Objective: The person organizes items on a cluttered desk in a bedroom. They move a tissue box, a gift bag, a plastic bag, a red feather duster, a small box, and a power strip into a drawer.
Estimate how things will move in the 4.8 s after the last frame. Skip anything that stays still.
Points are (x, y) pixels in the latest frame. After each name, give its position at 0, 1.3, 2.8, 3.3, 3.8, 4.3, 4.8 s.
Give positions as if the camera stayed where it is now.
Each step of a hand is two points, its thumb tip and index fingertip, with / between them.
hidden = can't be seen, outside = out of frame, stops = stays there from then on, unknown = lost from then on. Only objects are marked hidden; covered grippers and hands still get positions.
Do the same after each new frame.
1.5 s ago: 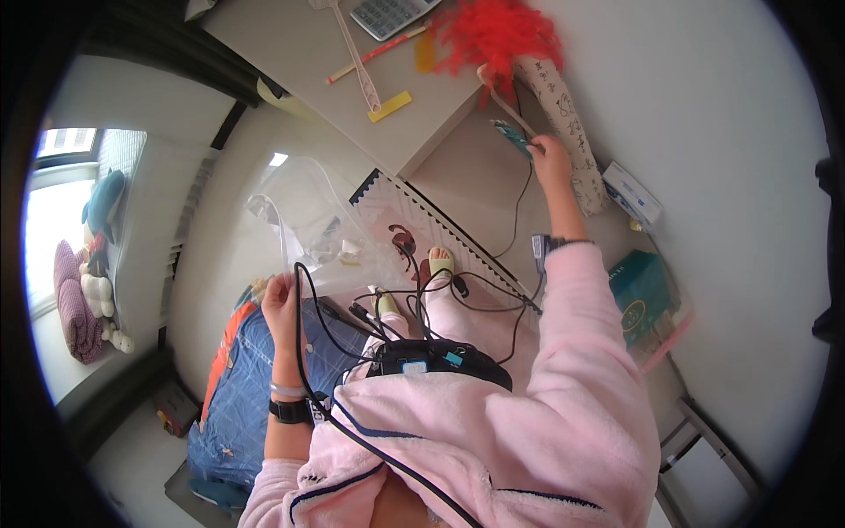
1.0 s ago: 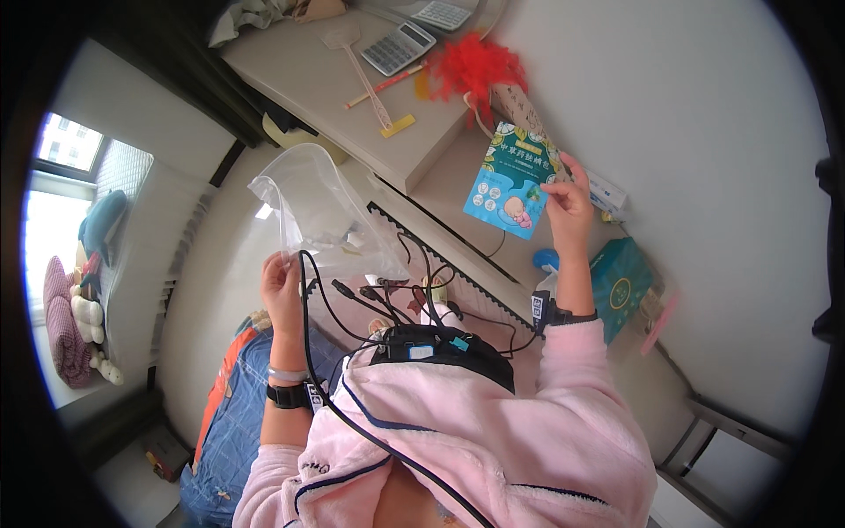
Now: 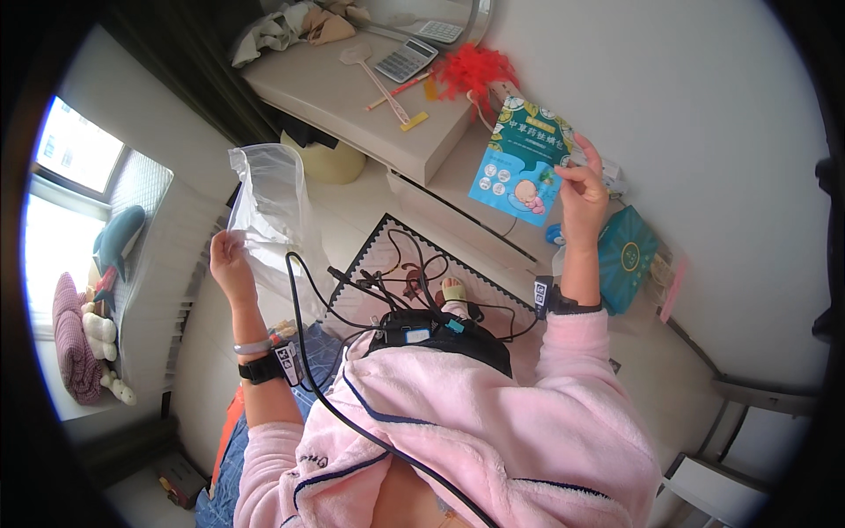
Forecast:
translucent white plastic bag: (275, 224) (299, 239) (322, 224) (287, 279) (279, 299) (287, 294) (292, 261)
teal herbal sachet packet: (522, 161) (526, 162) (507, 162) (261, 181) (267, 188) (272, 185) (229, 190)
left hand: (234, 247)/(231, 232) (253, 256)/(248, 222) (271, 221)/(288, 224) (245, 180)/(260, 176) (229, 187)/(257, 192) (236, 192)/(257, 188) (238, 208)/(252, 202)
right hand: (558, 174)/(557, 172) (562, 176)/(563, 174) (535, 168)/(538, 168) (306, 167)/(287, 155) (276, 171)/(274, 168) (278, 156)/(277, 156) (218, 178)/(222, 176)

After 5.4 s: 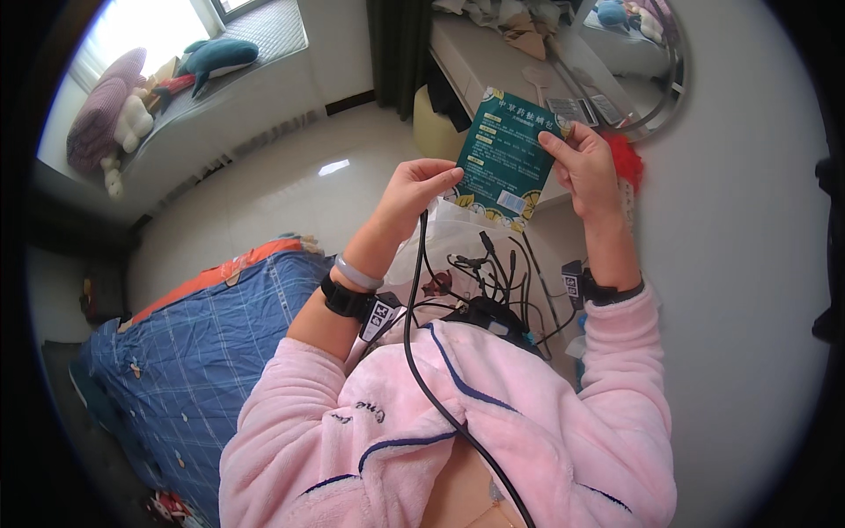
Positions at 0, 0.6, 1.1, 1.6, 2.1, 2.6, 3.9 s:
translucent white plastic bag: (452, 244) (449, 249) (450, 253) (453, 251) (454, 255) hidden (447, 222)
teal herbal sachet packet: (506, 157) (511, 158) (511, 160) (510, 162) (511, 165) (512, 166) (608, 201)
right hand: (544, 133)/(548, 134) (551, 137)/(556, 138) (550, 140)/(556, 142) (549, 140)/(555, 144) (548, 139)/(554, 142) (550, 139)/(555, 142) (610, 205)/(608, 207)

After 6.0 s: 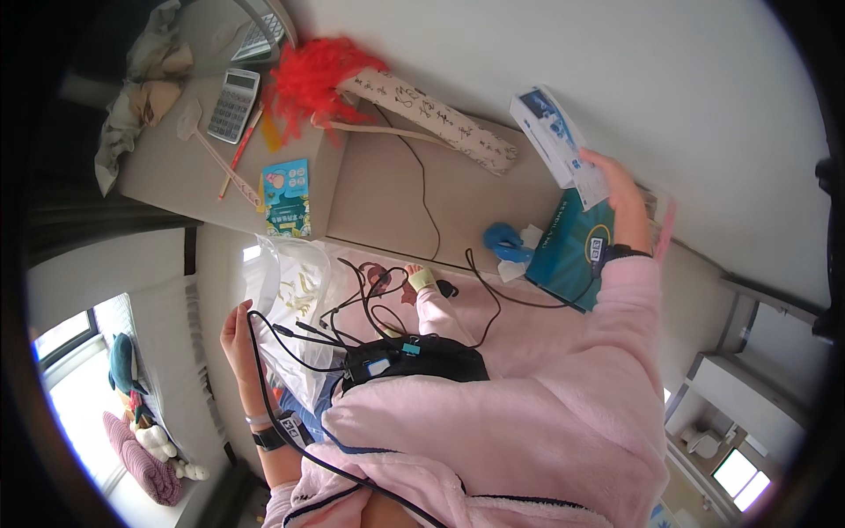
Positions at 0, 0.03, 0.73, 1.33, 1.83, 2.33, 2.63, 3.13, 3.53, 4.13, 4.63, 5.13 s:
translucent white plastic bag: (298, 304) (299, 305) (284, 352) (274, 449) (296, 424) (326, 377) (348, 369) (418, 348) (486, 348) (486, 334) (473, 346) (423, 359)
small white and blue box: (557, 143) (556, 143) (462, 209) (247, 423) (264, 413) (301, 357) (323, 355) (407, 323) (499, 300) (520, 302) (511, 319) (516, 312)
left hand: (241, 310)/(247, 304) (242, 309)/(247, 303) (239, 357)/(236, 346) (263, 420)/(226, 396) (277, 393)/(241, 376) (309, 360)/(279, 340) (334, 357)/(307, 335) (412, 330)/(385, 301) (502, 328)/(490, 289) (487, 294)/(475, 292) (482, 302)/(472, 305) (493, 311)/(482, 314)
right hand: (580, 154)/(580, 151) (583, 151)/(575, 153) (489, 216)/(458, 232) (233, 396)/(255, 404) (263, 402)/(276, 385) (334, 325)/(339, 326) (453, 280)/(456, 284) (531, 292)/(536, 275) (504, 329)/(514, 286) (528, 315)/(547, 290) (526, 339)/(537, 330) (524, 328)/(535, 316)

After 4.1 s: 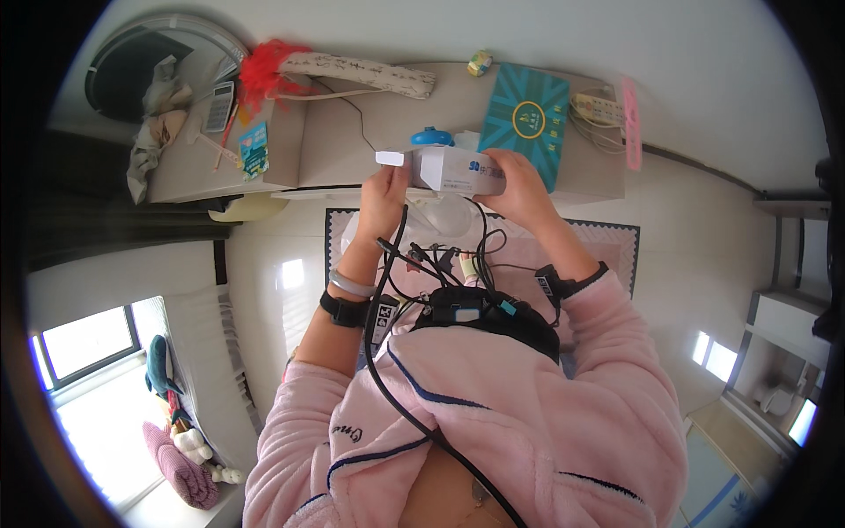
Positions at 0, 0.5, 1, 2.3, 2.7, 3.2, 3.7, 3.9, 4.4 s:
translucent white plastic bag: (429, 224) (409, 234) (345, 249) (341, 249) (341, 248) (336, 248) (334, 244) (340, 240) (348, 239)
small white and blue box: (452, 170) (430, 178) (439, 175) (429, 159) (423, 162) (420, 161) (430, 157) (434, 159) (449, 170)
left hand: (405, 166)/(403, 176) (396, 170)/(395, 183) (406, 174)/(403, 186) (419, 179)/(416, 181) (422, 177)/(418, 184) (418, 175)/(411, 191) (411, 171)/(404, 191) (418, 174)/(413, 188) (427, 185)/(423, 190)
right hand: (480, 197)/(487, 155) (459, 204)/(460, 180) (455, 192)/(460, 170) (461, 193)/(445, 174) (465, 191)/(455, 177) (473, 192)/(463, 182) (470, 189)/(450, 173) (459, 181)/(445, 160) (465, 172)/(479, 141)

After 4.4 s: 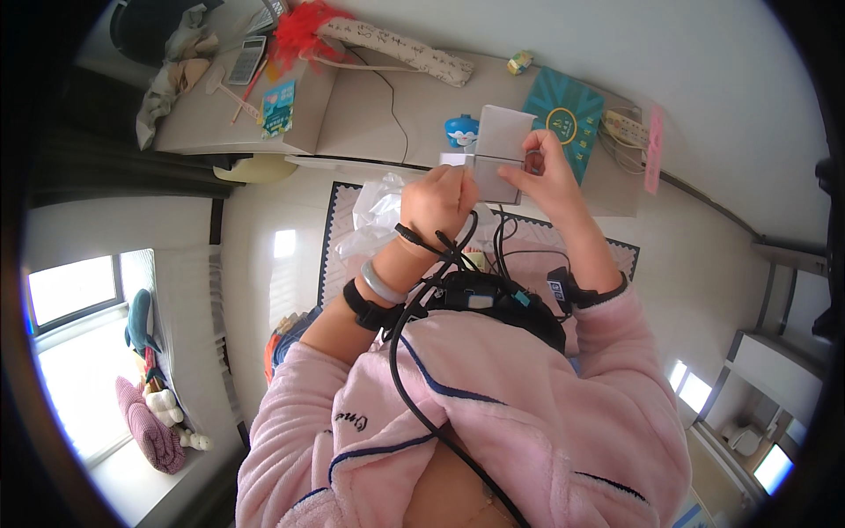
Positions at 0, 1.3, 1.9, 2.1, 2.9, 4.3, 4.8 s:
translucent white plastic bag: (376, 218) (481, 205) (485, 225) (469, 229) (530, 225) (615, 225) (602, 245)
small white and blue box: (491, 165) (575, 260) (567, 247) (535, 245) (557, 192) (587, 197) (569, 211)
pink plastic hanger in wrapper: (654, 149) (654, 149) (654, 149) (654, 149) (653, 146) (618, 216) (601, 266)
cream power strip with cord: (626, 129) (626, 129) (626, 129) (626, 129) (626, 129) (612, 142) (602, 157)
left hand: (469, 176)/(463, 180) (493, 241)/(490, 232) (519, 278)/(518, 237) (499, 273)/(496, 245) (572, 243)/(555, 219) (608, 243)/(589, 228) (578, 263)/(558, 241)
right hand: (506, 170)/(524, 142) (573, 252)/(590, 231) (594, 241)/(599, 215) (565, 242)/(568, 211) (637, 168)/(650, 171) (634, 159)/(631, 166) (609, 184)/(606, 184)

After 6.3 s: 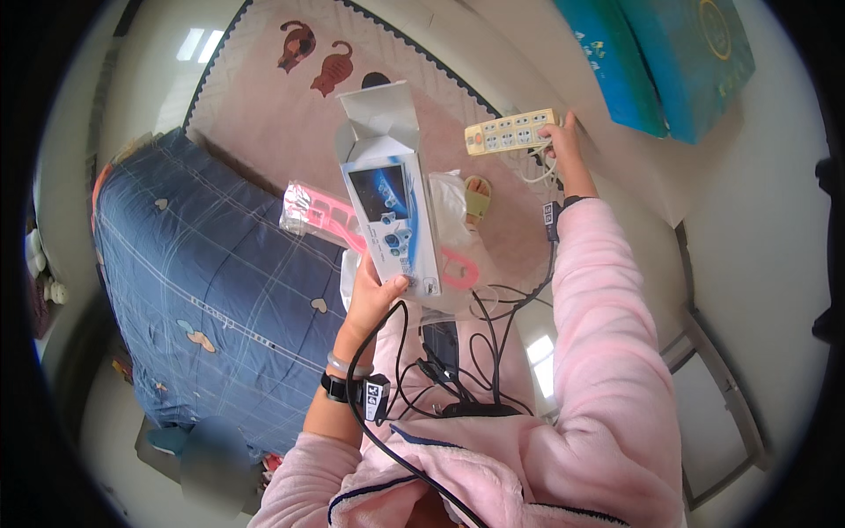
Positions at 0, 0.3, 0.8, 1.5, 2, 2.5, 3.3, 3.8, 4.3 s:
translucent white plastic bag: (446, 218) (453, 223) (435, 247) (413, 207) (415, 205) (445, 196) (401, 217) (393, 219) (402, 248)
small white and blue box: (391, 211) (385, 205) (367, 203) (310, 217) (338, 218) (386, 191) (476, 83) (469, 59) (469, 59)
pink plastic hanger in wrapper: (350, 227) (348, 226) (339, 233) (403, 257) (417, 258) (364, 218) (423, 177) (448, 176) (527, 121)
cream power strip with cord: (511, 132) (513, 152) (471, 198) (560, 153) (513, 84) (532, 100) stops
beige cabinet drawer: (535, 86) (533, 93) (511, 105) (497, 102) stops
left hand: (404, 277)/(395, 237) (401, 272)/(396, 234) (389, 272)/(384, 236) (337, 287)/(348, 245) (363, 279)/(368, 242) (403, 247)/(403, 223) (446, 183)/(443, 174) (466, 209)/(463, 178) (412, 314)/(414, 306)
right hand: (542, 133)/(567, 111) (544, 150)/(565, 123) (515, 194)/(518, 165) (666, 214)/(666, 139) (566, 120)/(566, 99) (564, 127)/(554, 126) (483, 72)/(479, 76) (449, 154)/(446, 131) (488, 138)/(486, 125)

